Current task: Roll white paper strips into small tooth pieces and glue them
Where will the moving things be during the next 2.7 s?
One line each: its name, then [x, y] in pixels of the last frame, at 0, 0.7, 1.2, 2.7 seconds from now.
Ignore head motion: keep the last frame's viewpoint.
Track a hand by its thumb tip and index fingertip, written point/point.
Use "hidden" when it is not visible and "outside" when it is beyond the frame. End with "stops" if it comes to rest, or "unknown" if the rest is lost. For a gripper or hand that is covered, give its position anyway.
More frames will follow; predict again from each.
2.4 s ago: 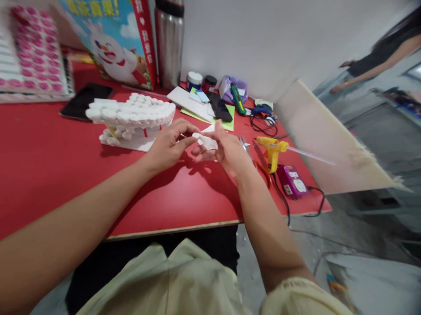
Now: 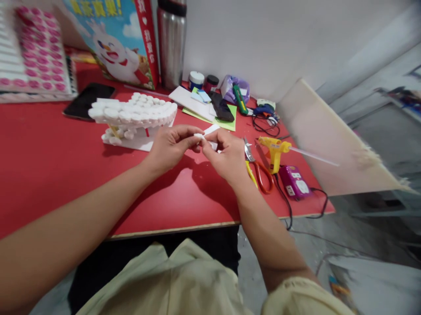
left hand: [205, 138]/[205, 136] [205, 144]/[205, 139] [204, 137]/[198, 137] [210, 152]/[199, 147]
right hand: [200, 140]/[205, 147] [203, 143]/[202, 146] [220, 117]/[216, 138] [200, 146]/[201, 152]

